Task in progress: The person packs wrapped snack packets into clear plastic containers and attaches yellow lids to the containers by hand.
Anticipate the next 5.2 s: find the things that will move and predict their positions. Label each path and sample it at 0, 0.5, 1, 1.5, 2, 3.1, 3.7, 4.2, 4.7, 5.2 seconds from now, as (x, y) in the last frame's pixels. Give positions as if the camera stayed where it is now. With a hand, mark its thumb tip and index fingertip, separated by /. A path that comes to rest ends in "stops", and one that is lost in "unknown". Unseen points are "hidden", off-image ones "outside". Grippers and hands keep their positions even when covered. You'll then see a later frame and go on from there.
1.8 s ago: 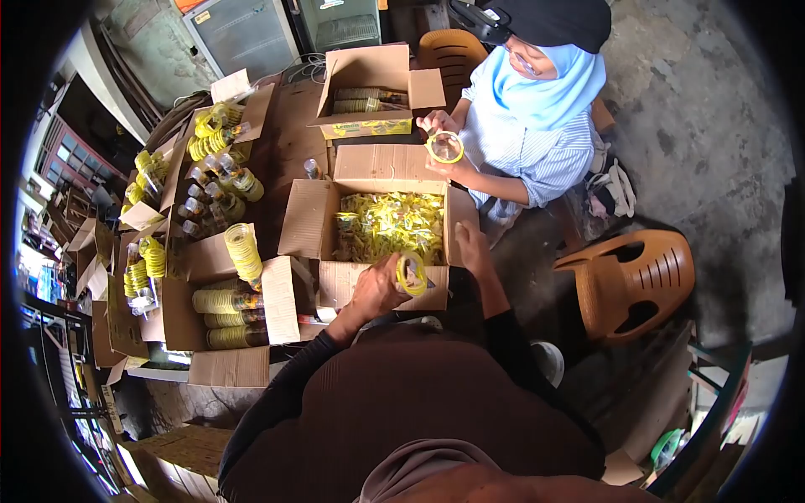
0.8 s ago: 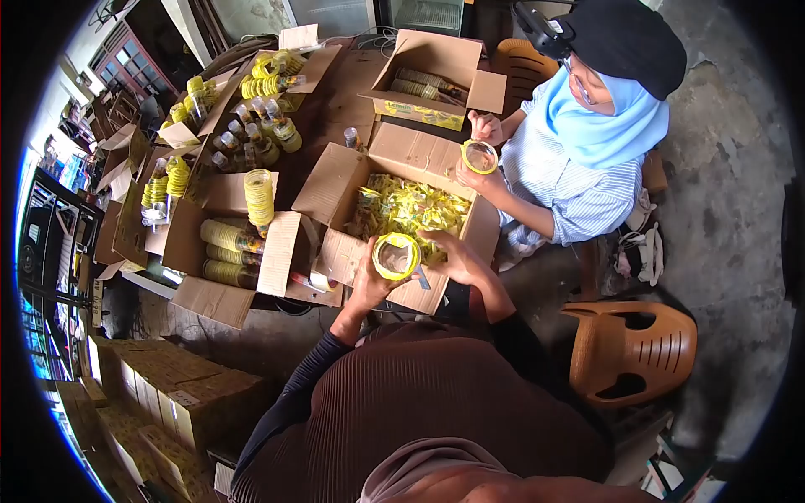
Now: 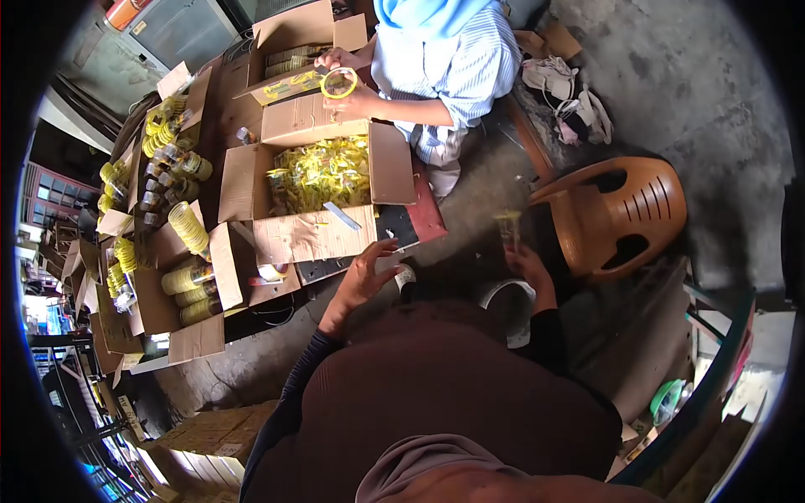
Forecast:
clear plastic cup with yellow rim: (509, 230) (521, 322) (482, 289) (341, 333) (302, 286) (241, 275) (216, 255) (238, 233) (266, 222) (289, 221)
flat gray metal blade: (342, 215) (342, 215) (342, 215) (342, 215) (342, 215) hidden (291, 188) (327, 218) (407, 229) (388, 229)
left hand: (401, 272)/(395, 237) (385, 359)/(375, 340) (375, 366)/(362, 347) (358, 359)/(333, 310) (321, 293)/(294, 262) (249, 271)/(235, 261) (226, 258)/(214, 237) (249, 238)/(239, 216) (279, 227)/(265, 205) (307, 224)/(284, 203)
right hand: (509, 249)/(505, 244) (523, 330)/(531, 335) (489, 303)/(493, 299) (384, 332)/(374, 312) (359, 264)/(353, 246) (331, 187)/(332, 186) (305, 186)/(305, 185) (344, 210)/(347, 210) (417, 232)/(420, 229) (391, 236)/(396, 229)

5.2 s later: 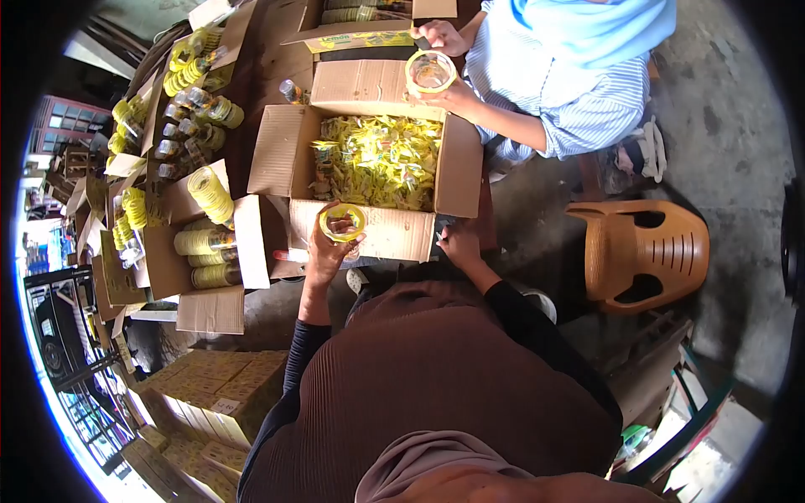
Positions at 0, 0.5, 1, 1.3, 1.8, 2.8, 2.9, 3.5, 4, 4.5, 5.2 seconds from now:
clear plastic cup with yellow rim: (342, 224) (341, 224) (380, 221) (386, 232) (372, 241) (372, 212) (376, 212) (364, 236) (366, 249) (351, 230) (347, 230)
left hand: (365, 234)/(337, 199) (365, 233)/(335, 200) (397, 234)/(371, 198) (401, 244)/(381, 220) (387, 260)/(385, 244) (369, 223)/(355, 210) (372, 225)/(358, 210) (385, 244)/(356, 221) (386, 264)/(369, 234) (366, 242)/(338, 211) (360, 252)/(352, 221)
right hand: (439, 239)/(446, 233) (437, 226)/(442, 222) (382, 211)/(386, 196) (387, 216)/(384, 207) (373, 225)/(371, 218) (368, 174)/(373, 176) (371, 174)/(377, 176) (407, 164)/(398, 157) (350, 234)/(343, 225) (352, 223)/(355, 205) (337, 224)/(336, 208)

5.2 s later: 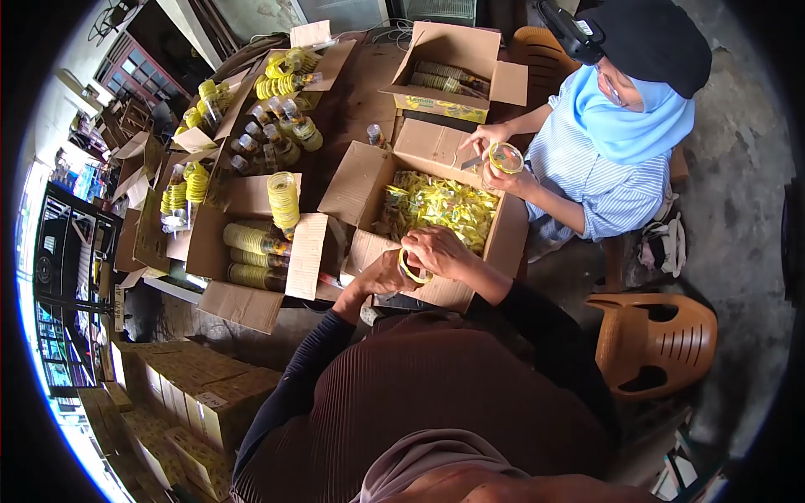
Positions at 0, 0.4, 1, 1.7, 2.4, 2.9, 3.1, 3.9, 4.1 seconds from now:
clear plastic cup with yellow rim: (413, 264) (411, 258) (430, 267) (427, 261) (417, 252) (414, 252) (415, 253) (420, 270) (418, 270)
left hand: (417, 286)/(416, 259) (420, 273)/(414, 251) (443, 280)/(432, 262) (427, 278)/(419, 253) (418, 259)/(413, 237) (429, 267)/(404, 230) (428, 265)/(414, 238) (431, 281)/(415, 253) (427, 282)/(414, 254)
right hand: (407, 256)/(410, 242) (452, 218)/(447, 239) (521, 232)/(495, 252) (420, 251)/(424, 241) (427, 222)/(430, 230) (465, 213)/(467, 219) (467, 220)/(462, 218) (484, 206)/(474, 206) (488, 202)/(464, 203)

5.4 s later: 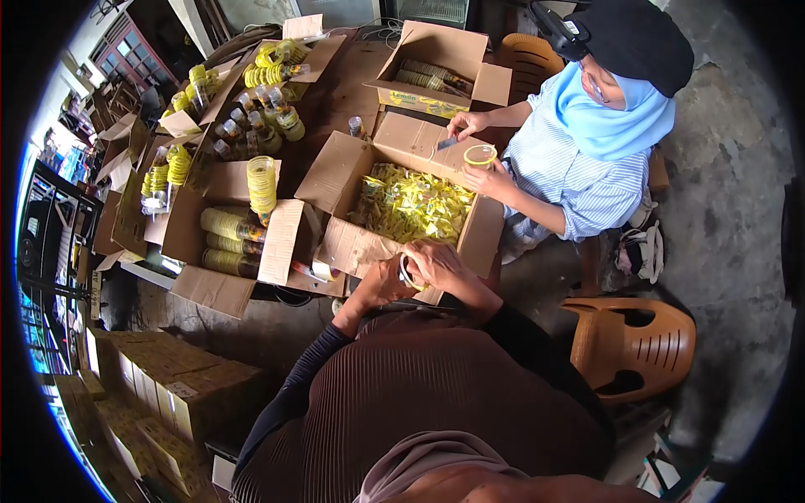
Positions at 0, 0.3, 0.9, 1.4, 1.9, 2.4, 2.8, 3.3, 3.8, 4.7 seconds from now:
clear plastic cup with yellow rim: (413, 272) (420, 269) (400, 258) (374, 247) (351, 248) (378, 259) (402, 263) (423, 258) (420, 248) (377, 232)
left hand: (412, 288)/(407, 260) (420, 281)/(408, 259) (407, 268)/(390, 249) (381, 259)/(367, 231) (355, 261)/(348, 231) (382, 273)/(378, 242) (412, 278)/(407, 251) (435, 270)/(424, 245) (425, 257)/(412, 227) (371, 236)/(363, 217)
right hand: (408, 260)/(413, 249) (414, 260)/(420, 252) (429, 220)/(426, 231) (461, 190)/(455, 206) (439, 178)/(425, 174) (462, 190)/(453, 185) (486, 197)/(480, 195) (477, 204)/(475, 209) (423, 231)/(427, 220) (380, 206)/(382, 208)

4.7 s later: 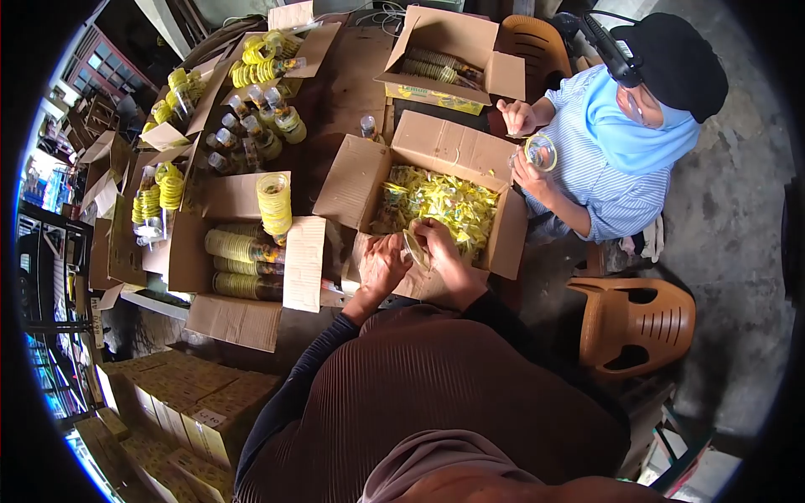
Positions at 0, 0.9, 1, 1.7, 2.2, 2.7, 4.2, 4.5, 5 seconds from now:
clear plastic cup with yellow rim: (413, 249) (404, 254) (410, 257) (442, 273) (438, 287) (395, 298) (397, 303) (416, 287) (428, 273)
flat gray metal blade: hidden hidden hidden (491, 290) (487, 287) (488, 295) (421, 313) (447, 302) (473, 278)
left hand: (409, 255)/(400, 237) (422, 265)/(397, 235) (431, 267)/(403, 236) (455, 277)/(434, 248) (448, 299)/(420, 264) (405, 311)/(398, 295) (408, 302)/(404, 300) (426, 289)/(425, 285) (443, 278)/(442, 271)
right hand: (411, 219)/(414, 221) (460, 226)/(452, 214) (474, 230)/(467, 219) (497, 298)/(502, 294) (486, 295)/(495, 287) (491, 297)/(497, 295) (429, 313)/(430, 308) (450, 300)/(451, 295) (471, 275)/(473, 270)

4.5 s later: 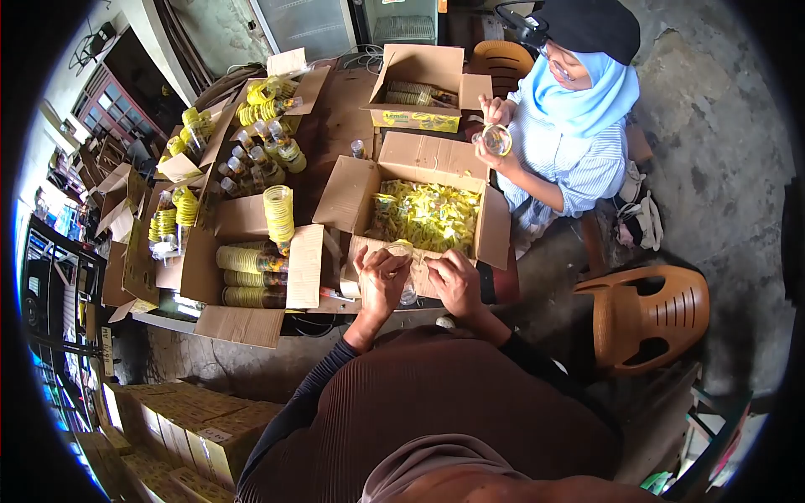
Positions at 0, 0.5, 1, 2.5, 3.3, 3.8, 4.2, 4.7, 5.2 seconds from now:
clear plastic cup with yellow rim: (399, 259) (408, 246) (419, 248) (420, 229) (415, 253) (407, 248) (389, 236) (389, 229) (394, 242)
flat gray metal blade: (423, 259) (444, 242) hidden (438, 233) (438, 256) (440, 259) stops
left hand: (408, 260)/(407, 257) (423, 250)/(420, 243) (429, 255)/(428, 247) (424, 243)/(428, 233) (423, 266)/(424, 259) (423, 261)/(416, 251) (387, 243)/(381, 238) (362, 220)/(373, 211) (373, 242)/(380, 244)
right hand: (431, 268)/(431, 262) (449, 247)/(450, 241) (454, 244)/(452, 239) (448, 233)/(449, 229) (438, 250)/(440, 240) (419, 249)/(424, 252) (441, 201)/(443, 205) (448, 208)/(441, 192) (452, 254)/(450, 243)

